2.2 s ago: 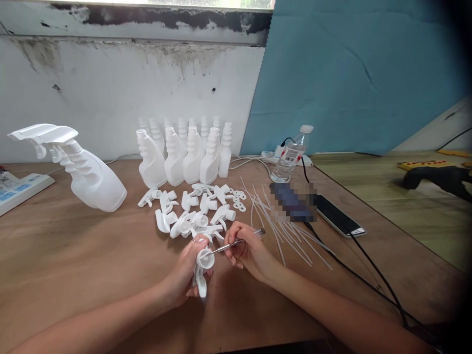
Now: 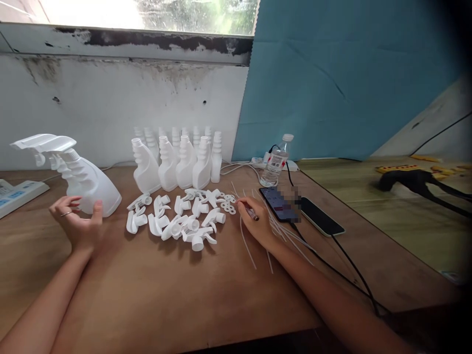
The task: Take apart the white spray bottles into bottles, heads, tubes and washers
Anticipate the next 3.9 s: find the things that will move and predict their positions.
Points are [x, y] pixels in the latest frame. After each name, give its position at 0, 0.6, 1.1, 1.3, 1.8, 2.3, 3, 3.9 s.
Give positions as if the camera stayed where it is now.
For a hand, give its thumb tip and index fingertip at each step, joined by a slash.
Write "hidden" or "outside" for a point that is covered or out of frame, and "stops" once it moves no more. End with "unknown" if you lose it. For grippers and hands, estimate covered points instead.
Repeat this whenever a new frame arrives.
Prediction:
thin metal screwdriver: [249, 210] [248, 211] [253, 214] [250, 218] [251, 219] [247, 220] [240, 221] hidden
white plastic bottle: [92, 188] [91, 188] [118, 199] [118, 197] [115, 196] [162, 228] [169, 227] [132, 165]
white trigger spray head: [53, 146] [52, 145] [134, 146] [126, 139] [118, 138] [235, 217] [228, 230] [294, 185]
left hand: [106, 204]/[84, 197] [104, 203]/[83, 203] [106, 206]/[97, 204] [100, 206]/[89, 204] [95, 204]/[86, 203] [148, 239]/[154, 250] [156, 235]/[161, 229] [136, 174]/[126, 172]
right hand: [240, 203]/[236, 205] [239, 203]/[235, 205] [242, 204]/[234, 204] [239, 208]/[232, 207] [238, 209]/[232, 208] [250, 195]/[231, 211] [222, 232]/[226, 224] [284, 180]/[300, 183]

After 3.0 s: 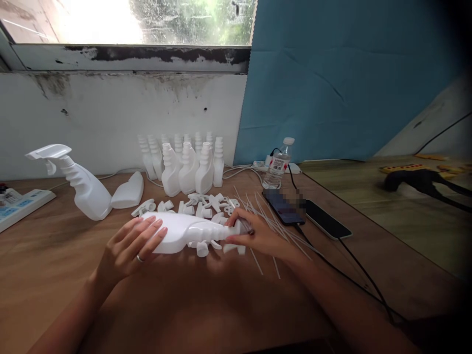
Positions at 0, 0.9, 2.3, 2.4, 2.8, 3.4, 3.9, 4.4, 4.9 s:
thin metal screwdriver: [246, 226] hidden [322, 181] [322, 180] [320, 181] [312, 182] [300, 186] hidden hidden
white plastic bottle: [176, 233] [137, 172] [155, 177] stops
white trigger spray head: [235, 236] [298, 188] [292, 190] [292, 190] [291, 191] [287, 193] [279, 197] [221, 249] [201, 273]
white plastic bottle: [129, 193] hidden [136, 192] [136, 187] [136, 173] [138, 173] stops
thin translucent dip tube: hidden [260, 143] [252, 151] [251, 152] [249, 152] [245, 156] [248, 156] [256, 198] [283, 185]
left hand: [161, 242]/[167, 235] [141, 181]/[131, 179] [146, 174]/[136, 175] unknown
right hand: [228, 237]/[231, 229] [288, 184]/[304, 186] [281, 188]/[295, 189] [280, 189]/[294, 190] [280, 190]/[292, 190] [275, 191]/[287, 191] [272, 193]/[286, 190] [236, 234]/[236, 232] [255, 205]/[256, 215]

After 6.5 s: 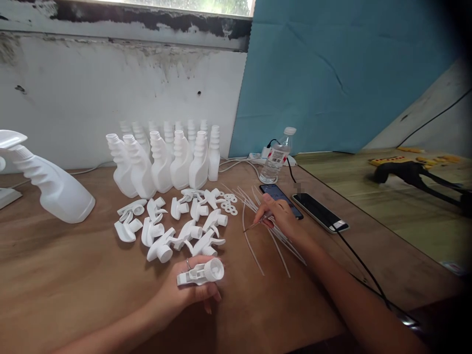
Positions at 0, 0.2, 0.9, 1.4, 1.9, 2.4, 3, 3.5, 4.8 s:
thin metal screwdriver: [264, 218] [278, 211] [253, 232] [249, 247] [253, 262] [249, 248] [237, 245] [255, 208] [271, 204]
white trigger spray head: [201, 273] [201, 272] [201, 270] [199, 270] [203, 276] [203, 278] [201, 273] [194, 264] [173, 230]
curved translucent dip tube: [247, 239] [273, 242] hidden hidden hidden hidden hidden hidden hidden
left hand: [217, 290]/[219, 267] [216, 295]/[220, 265] [207, 276]/[218, 266] [210, 270]/[215, 262] [215, 279]/[220, 266] [213, 284]/[223, 267] [206, 276]/[223, 275] [204, 269]/[216, 254] unknown
right hand: [265, 193]/[259, 222] [267, 193]/[264, 217] [261, 217]/[252, 230] [242, 248]/[247, 252] [241, 249]/[265, 265] [242, 233]/[259, 244] [230, 230]/[241, 237] [257, 200]/[256, 208] [275, 189]/[257, 190]

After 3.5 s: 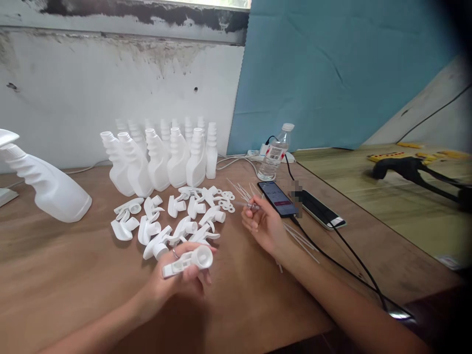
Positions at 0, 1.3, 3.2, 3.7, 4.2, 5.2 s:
thin metal screwdriver: [251, 206] [267, 201] [264, 216] [331, 175] [297, 199] [238, 242]
white trigger spray head: [189, 262] [168, 226] stops
white plastic bottle: [60, 194] hidden [146, 251] [117, 187] [104, 158] [101, 158]
white trigger spray head: [7, 141] hidden [255, 228] [303, 191] [271, 202] [231, 305]
thin translucent dip tube: hidden hidden hidden [252, 129] [257, 140] [228, 206]
right hand: [253, 197]/[252, 206] [271, 186]/[253, 187] [240, 237]/[245, 242] [275, 192]/[292, 193] [264, 195]/[264, 190] [225, 256]/[224, 262]

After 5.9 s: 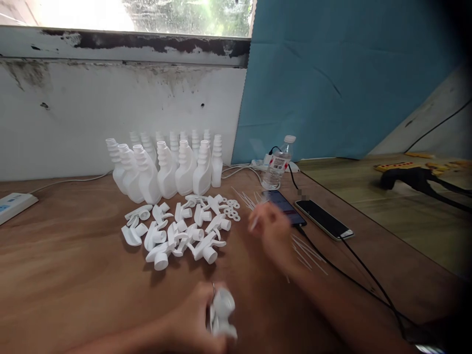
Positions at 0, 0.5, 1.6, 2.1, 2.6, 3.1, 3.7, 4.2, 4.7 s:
thin metal screwdriver: hidden hidden [247, 271] [242, 257] [239, 257] [232, 259] [228, 263] [255, 215] [261, 215]
white trigger spray head: [222, 312] [214, 291] [213, 284] [215, 294] [216, 310] [212, 312] [210, 308] [213, 301] [208, 296]
thin translucent dip tube: [260, 211] [278, 231] hidden hidden hidden hidden hidden hidden hidden
left hand: [232, 331]/[219, 307] [226, 320]/[221, 279] [213, 306]/[212, 284] [218, 322]/[213, 294] [216, 348]/[213, 308] [212, 352]/[212, 308] [212, 341]/[210, 304] [222, 331]/[216, 288] [209, 304]/[213, 273]
right hand: [263, 210]/[266, 224] [268, 211]/[280, 221] [244, 270]/[237, 278] [239, 242]/[240, 258] [235, 238]/[238, 253] [229, 239]/[231, 254] [226, 240]/[227, 255] [259, 209]/[257, 212] [254, 213]/[249, 212]

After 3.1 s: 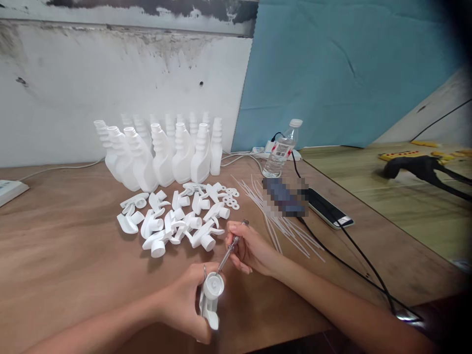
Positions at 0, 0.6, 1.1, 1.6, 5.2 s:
thin metal screwdriver: [232, 247] [227, 251] [257, 203] [262, 203] hidden
white trigger spray head: [211, 298] [209, 295] [211, 288] [207, 282] [203, 270]
left hand: [210, 336]/[211, 294] [211, 326]/[209, 291] [221, 316]/[214, 275] [207, 289]/[212, 260] [210, 330]/[213, 315]
right hand: [229, 227]/[231, 242] [226, 228]/[226, 243] [261, 196]/[258, 200] [256, 200]/[250, 199] [257, 295]/[243, 292]

